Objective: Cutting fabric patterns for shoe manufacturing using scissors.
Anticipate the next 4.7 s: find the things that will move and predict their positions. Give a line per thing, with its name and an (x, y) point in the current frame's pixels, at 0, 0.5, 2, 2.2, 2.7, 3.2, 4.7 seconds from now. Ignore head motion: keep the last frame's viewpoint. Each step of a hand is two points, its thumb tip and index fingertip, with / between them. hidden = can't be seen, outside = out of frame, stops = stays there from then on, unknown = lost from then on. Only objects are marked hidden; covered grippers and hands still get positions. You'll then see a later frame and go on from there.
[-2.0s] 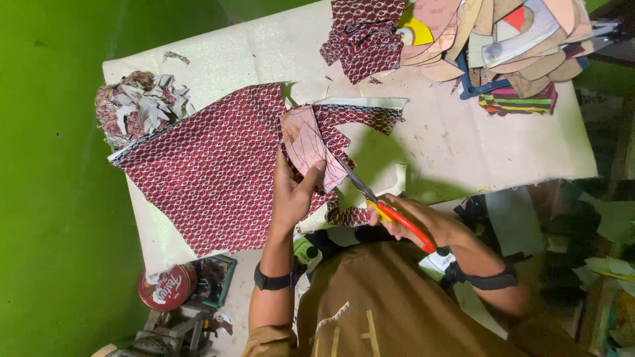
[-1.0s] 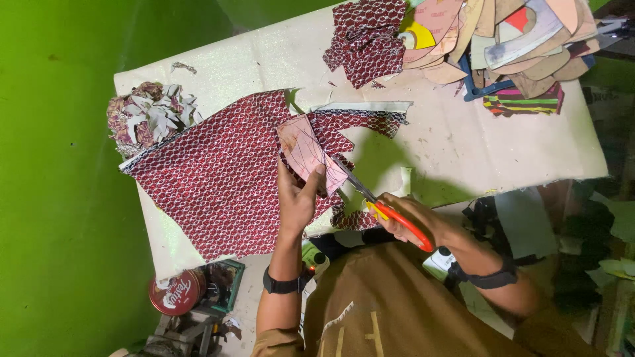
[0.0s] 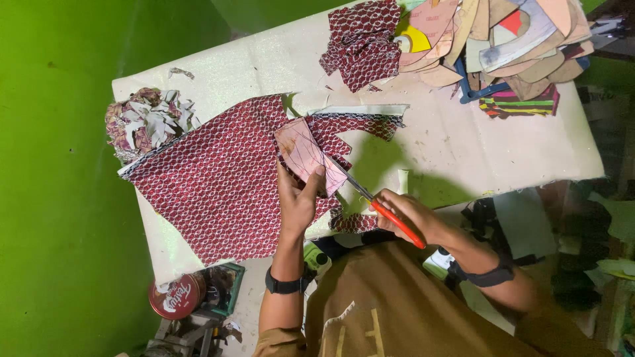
orange and yellow handled scissors: (372, 200) (370, 201) (369, 193) (370, 196) (371, 196) (395, 193) (389, 166)
pink template with patterned fabric piece: (309, 157) (314, 159) (329, 162) (333, 163) (332, 165) (308, 153) (336, 167)
left hand: (319, 170)/(298, 146) (324, 170)/(305, 146) (339, 175)/(328, 156) (344, 176)/(331, 157) (343, 177)/(329, 156) (324, 165)/(305, 147) (329, 163)/(326, 159)
right hand: (384, 224)/(379, 211) (371, 220)/(376, 209) (373, 203)/(371, 201) (368, 211)/(372, 208) (379, 213)/(370, 212) (393, 215)/(383, 195) (384, 190)/(387, 174)

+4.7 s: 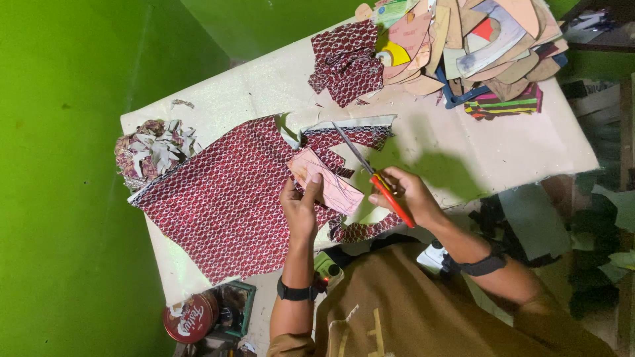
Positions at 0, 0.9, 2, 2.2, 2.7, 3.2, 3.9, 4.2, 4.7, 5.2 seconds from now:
orange and yellow handled scissors: (374, 177) (402, 172) (388, 205) (383, 203) (399, 212) (379, 211) (368, 211) (367, 212) (368, 216) (369, 219)
pink template with patterned fabric piece: (323, 181) (321, 183) (316, 179) (322, 179) (308, 186) (320, 189) (327, 189) (325, 190) (324, 194) (329, 195)
left hand: (317, 178)/(314, 174) (313, 179)/(311, 175) (305, 176)/(302, 171) (314, 178)/(311, 171) (298, 181)/(295, 174) (311, 185)/(307, 178) (320, 186)/(315, 176) (319, 185)/(315, 177) (317, 186)/(314, 176) (321, 187)/(318, 180)
right hand: (372, 200)/(374, 184) (405, 194)/(416, 192) (400, 210)/(384, 210) (395, 192)/(379, 209) (410, 195)/(386, 222) (389, 196)/(364, 216) (370, 224)/(363, 208) (368, 225)/(362, 220) (370, 231)/(375, 231) (364, 231)/(368, 229)

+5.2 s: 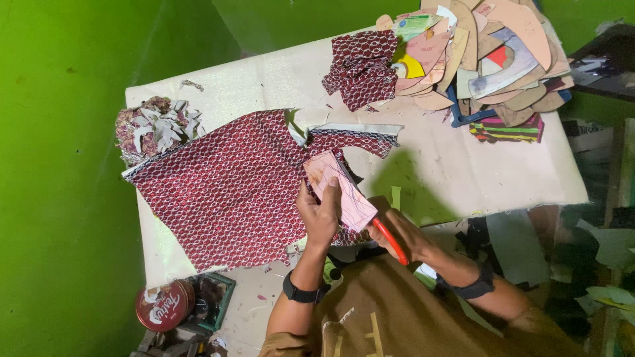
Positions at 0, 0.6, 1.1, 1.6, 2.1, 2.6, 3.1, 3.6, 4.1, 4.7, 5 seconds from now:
pink template with patterned fabric piece: (339, 190) (342, 192) (344, 194) (345, 195) (349, 196) (351, 196) (347, 199) (348, 200) (351, 202) stops
left hand: (332, 181)/(330, 175) (334, 183)/(331, 174) (336, 183)/(333, 177) (338, 185)/(335, 177) (342, 185)/(340, 177) (345, 185)/(344, 179) (340, 188)/(337, 176) (342, 188)/(339, 176) (345, 188)/(344, 178) stops
right hand: (369, 231)/(371, 230) (369, 227)/(371, 229) (369, 226)/(365, 221) (364, 225)/(357, 209) (372, 234)/(356, 214) (371, 233)/(356, 213) (368, 229)/(357, 207) (370, 229)/(361, 210) stops

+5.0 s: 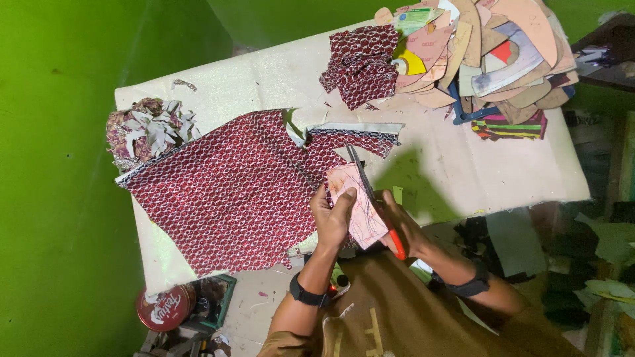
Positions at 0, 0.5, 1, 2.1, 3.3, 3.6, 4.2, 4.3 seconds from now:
orange and yellow handled scissors: (380, 210) (383, 198) (400, 168) (393, 169) (409, 214) (407, 215) (404, 218) (406, 211)
pink template with patterned fabric piece: (356, 204) (358, 206) (367, 220) (366, 213) (351, 210) (351, 209) (346, 214) (345, 206)
left hand: (350, 192)/(349, 180) (352, 191)/(353, 180) (372, 208)/(377, 196) (381, 196)/(378, 196) (366, 190)/(359, 199) stops
right hand: (369, 230)/(364, 208) (382, 217)/(382, 197) (385, 196)/(392, 172) (380, 192)/(393, 168) (425, 219)/(408, 226) (423, 205)/(406, 226) (417, 219)/(404, 230) (412, 237)/(409, 230)

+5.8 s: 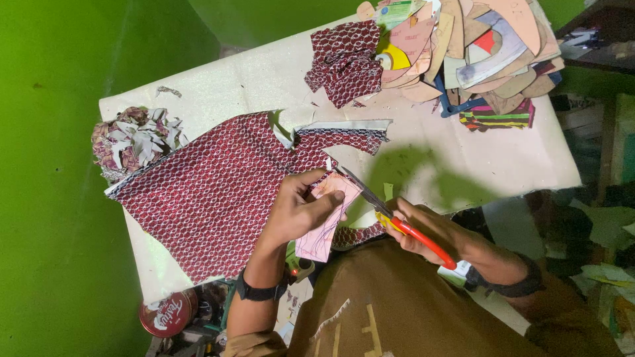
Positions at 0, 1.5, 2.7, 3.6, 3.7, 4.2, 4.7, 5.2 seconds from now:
orange and yellow handled scissors: (390, 215) (384, 217) (384, 216) (393, 199) (397, 192) (380, 180) (385, 170) (412, 147)
pink template with patterned fabric piece: (325, 215) (318, 218) (321, 224) (327, 225) (328, 225) (342, 222) (351, 207) (353, 169)
left hand: (339, 196)/(339, 202) (332, 198)/(335, 200) (336, 207)/(344, 200) (346, 210)/(350, 201) (346, 209)/(348, 208) (363, 210)/(364, 204) (361, 204)/(363, 192) (338, 194)/(333, 177)
right hand: (397, 224)/(394, 226) (391, 247)/(397, 226) (389, 250)/(399, 226) (393, 228)/(390, 199) (400, 220)/(392, 187) (373, 202)/(377, 178) (377, 194)/(384, 171) (388, 165)/(405, 148)

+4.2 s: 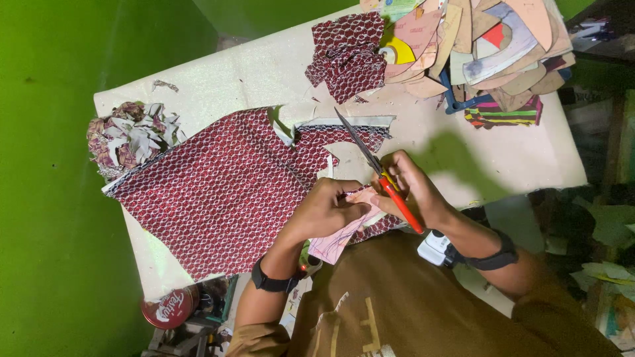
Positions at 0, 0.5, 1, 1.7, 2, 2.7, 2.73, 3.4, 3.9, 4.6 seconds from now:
orange and yellow handled scissors: (382, 178) (387, 167) (416, 144) (388, 147) (387, 148) (385, 201) (385, 201) (383, 197) (383, 197) (380, 202)
pink template with patterned fabric piece: (343, 220) (353, 205) (355, 166) (323, 157) (324, 154) (311, 153) (311, 152) (317, 152) (316, 155) (312, 163)
left hand: (365, 209)/(366, 202) (363, 202)/(365, 190) (339, 191)/(334, 174) (345, 168)/(320, 155) (342, 164)/(325, 157) (328, 169)/(313, 155) (329, 169)/(314, 157) (335, 166)/(318, 168) (332, 170)/(318, 170) (329, 174)/(312, 161)
right hand: (375, 200)/(379, 175) (379, 191)/(386, 168) (391, 162)/(408, 145) (362, 162)/(380, 150) (363, 164)/(381, 153) (388, 207)/(377, 199) (387, 208)/(378, 199) (378, 221)/(383, 201) (380, 217)/(383, 204) (377, 219)/(383, 210)

